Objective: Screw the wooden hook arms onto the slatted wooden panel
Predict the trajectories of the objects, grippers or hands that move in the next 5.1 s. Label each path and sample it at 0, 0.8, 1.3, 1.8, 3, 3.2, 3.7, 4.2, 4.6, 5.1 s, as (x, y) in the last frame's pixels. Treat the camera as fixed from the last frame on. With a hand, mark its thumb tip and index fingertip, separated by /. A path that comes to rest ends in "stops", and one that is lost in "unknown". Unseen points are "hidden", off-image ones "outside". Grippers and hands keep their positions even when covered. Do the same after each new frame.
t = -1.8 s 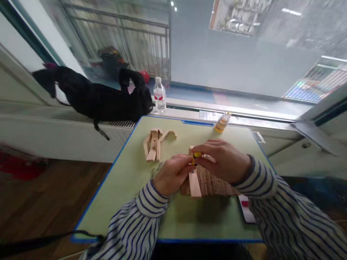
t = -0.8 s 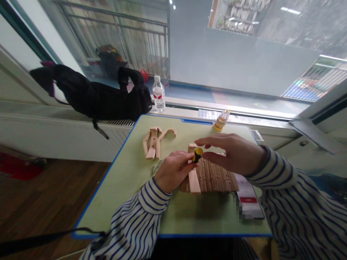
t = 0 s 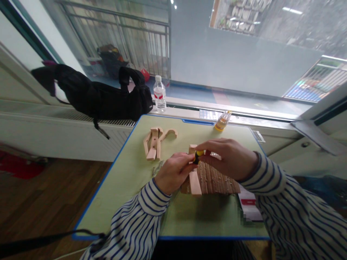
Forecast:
yellow and black screwdriver: (197, 156) (197, 156) (195, 155) (197, 155) (196, 156) (196, 156) (196, 155) (196, 155) (195, 154) (192, 147)
small metal screw: hidden hidden hidden hidden hidden hidden hidden hidden (190, 162) (185, 150)
left hand: (196, 166)/(198, 159) (197, 166)/(199, 156) (195, 165)/(195, 158) (196, 164)/(199, 157) (195, 165)/(196, 157) (196, 164)/(197, 158) (195, 165)/(199, 157) (193, 165)/(200, 157) (183, 155)/(186, 151) (184, 156)/(187, 153)
right hand: (202, 158)/(197, 154) (200, 156)/(197, 152) (199, 156)/(190, 152) (199, 155)/(193, 150) (199, 155)/(191, 152) (198, 155)/(191, 152) (197, 154)/(191, 151) (195, 155)/(191, 150) (197, 154)/(193, 151) (198, 151)/(192, 146)

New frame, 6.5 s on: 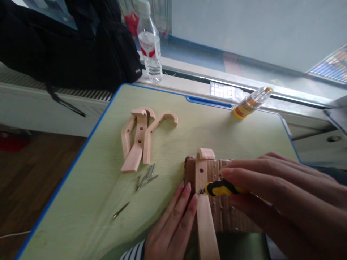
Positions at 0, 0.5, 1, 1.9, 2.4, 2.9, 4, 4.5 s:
yellow and black screwdriver: (220, 188) (224, 190) (224, 191) (226, 200) (227, 204) (243, 208) (240, 201) (236, 214)
small metal screw: (202, 191) (203, 194) (203, 196) (205, 210) hidden hidden hidden hidden
left hand: outside/(196, 204) outside/(195, 206) outside/(194, 205) outside/(196, 202) (230, 209)/(222, 186) (238, 220)/(230, 198) (234, 217)/(227, 197) (231, 219)/(229, 208)
right hand: (233, 211)/(223, 182) (240, 204)/(228, 186) (240, 211)/(227, 185) (245, 212)/(229, 193) (252, 236)/(224, 198) (279, 253)/(237, 215) (259, 250)/(235, 200) outside/(227, 221)

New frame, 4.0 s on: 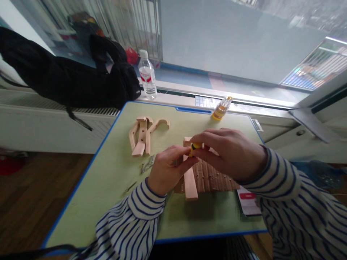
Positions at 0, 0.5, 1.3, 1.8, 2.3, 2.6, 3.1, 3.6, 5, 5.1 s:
yellow and black screwdriver: (196, 147) (193, 152) (195, 151) (192, 149) (193, 150) stops
right hand: (194, 152)/(192, 145) (195, 155)/(187, 151) (192, 154)/(187, 146) (194, 151)/(186, 146) (192, 153)/(189, 147) (192, 155)/(189, 148) (196, 153)/(184, 149) (193, 152)/(188, 150) stops

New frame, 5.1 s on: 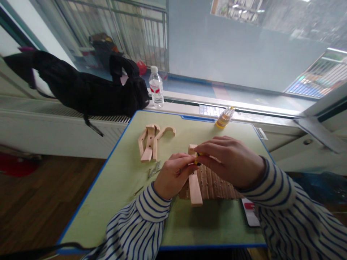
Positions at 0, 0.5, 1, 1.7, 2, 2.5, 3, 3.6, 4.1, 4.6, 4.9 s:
right hand: (197, 160)/(193, 154) (195, 159)/(194, 154) (198, 159)/(194, 158) (193, 160)/(193, 155) (195, 161)/(188, 150) (194, 161)/(191, 156) (193, 161)/(192, 155) (196, 159)/(191, 157) (195, 160)/(194, 157) (195, 160)/(188, 150) (195, 159)/(190, 156)

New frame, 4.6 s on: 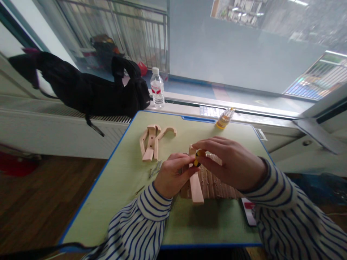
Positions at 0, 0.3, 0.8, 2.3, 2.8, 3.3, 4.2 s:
right hand: (198, 159)/(191, 149) (198, 158)/(193, 155) (195, 161)/(197, 158) (196, 160)/(196, 156) (200, 161)/(193, 158) stops

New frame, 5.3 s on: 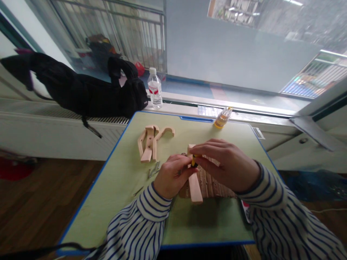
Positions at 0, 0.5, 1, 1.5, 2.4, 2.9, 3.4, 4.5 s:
left hand: (196, 170)/(197, 163) (195, 169)/(198, 165) (199, 171)/(197, 161) (197, 170)/(198, 164) (187, 198)/(189, 162) (194, 199)/(189, 163) (194, 193)/(189, 161) (190, 178)/(190, 160)
right hand: (199, 160)/(189, 156) (195, 161)/(192, 157) (195, 162)/(196, 158) (195, 163)/(191, 158) (196, 164)/(195, 159) (198, 166)/(192, 155) (198, 163)/(192, 154) (203, 163)/(198, 158)

